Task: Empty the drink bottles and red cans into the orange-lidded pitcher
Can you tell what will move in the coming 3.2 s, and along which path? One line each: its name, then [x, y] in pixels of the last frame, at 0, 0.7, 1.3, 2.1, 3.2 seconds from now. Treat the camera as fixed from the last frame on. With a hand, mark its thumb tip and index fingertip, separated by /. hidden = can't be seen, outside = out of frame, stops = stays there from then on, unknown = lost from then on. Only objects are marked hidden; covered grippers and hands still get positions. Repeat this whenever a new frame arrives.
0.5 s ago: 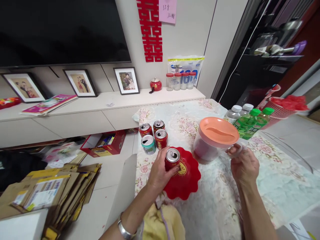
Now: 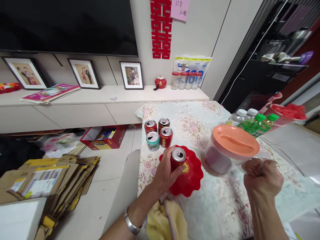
clear pitcher with orange lid: [229, 151] [225, 174] [215, 171] [211, 170] [220, 176]
left hand: [185, 164]/[176, 147] [187, 169]/[178, 150] stops
right hand: [269, 155]/[264, 170] [269, 173]/[273, 180] [243, 167]/[252, 181] [232, 162]/[241, 171] [245, 170]/[255, 178]

